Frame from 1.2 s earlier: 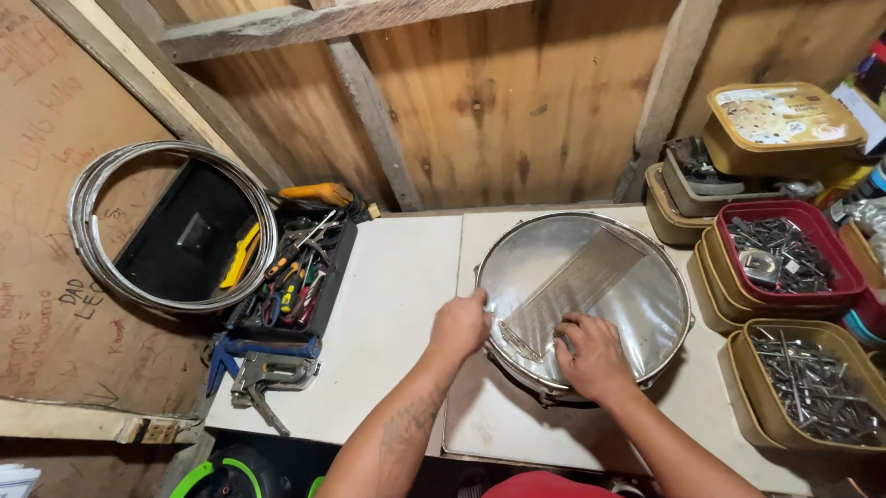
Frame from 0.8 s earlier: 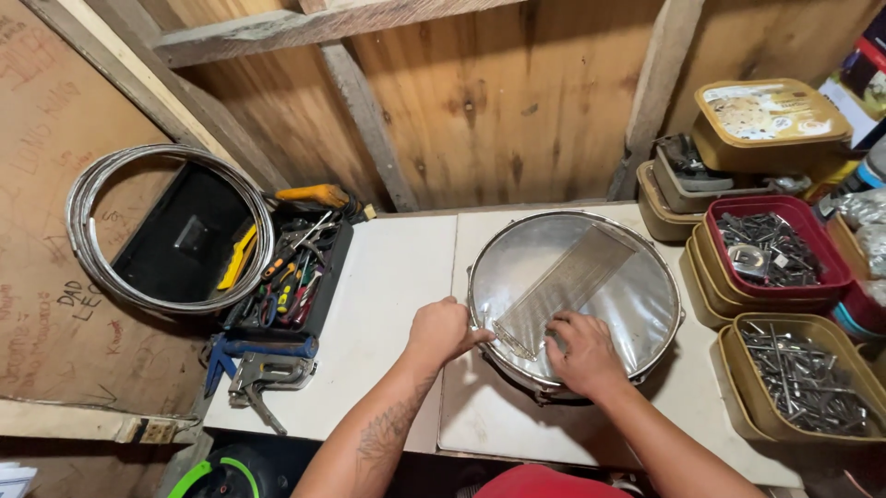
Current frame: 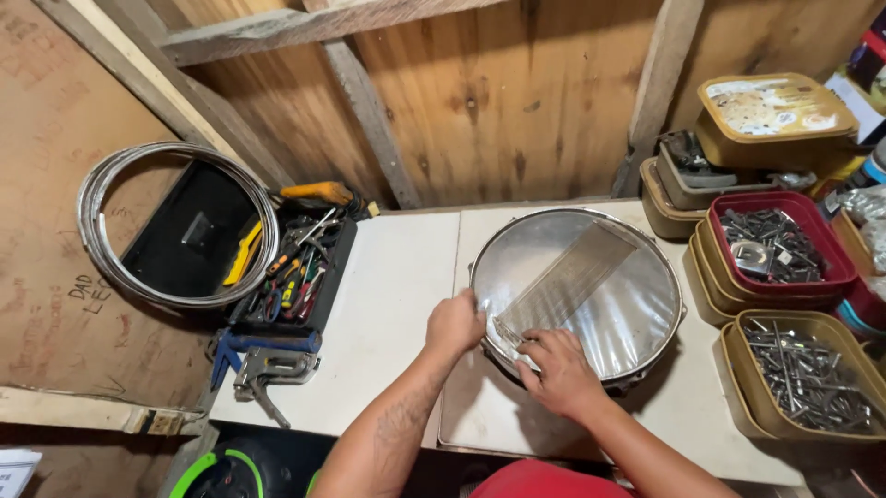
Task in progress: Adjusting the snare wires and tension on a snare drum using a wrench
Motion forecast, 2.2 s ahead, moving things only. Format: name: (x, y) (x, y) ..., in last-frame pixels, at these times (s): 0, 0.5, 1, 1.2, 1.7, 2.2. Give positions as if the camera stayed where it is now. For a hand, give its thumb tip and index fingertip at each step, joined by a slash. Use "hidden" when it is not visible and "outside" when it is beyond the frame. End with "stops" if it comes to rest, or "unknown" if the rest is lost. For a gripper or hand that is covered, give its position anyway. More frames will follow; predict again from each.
left hand: (480, 311)/(471, 307) (465, 314)/(465, 302) (483, 305)/(467, 298) (485, 314)/(468, 306) (418, 421)/(416, 404) outside
right hand: (518, 363)/(520, 350) (518, 366)/(519, 353) (506, 357)/(504, 345) (509, 338)/(502, 320) (484, 330)/(470, 334) (481, 334)/(462, 312)

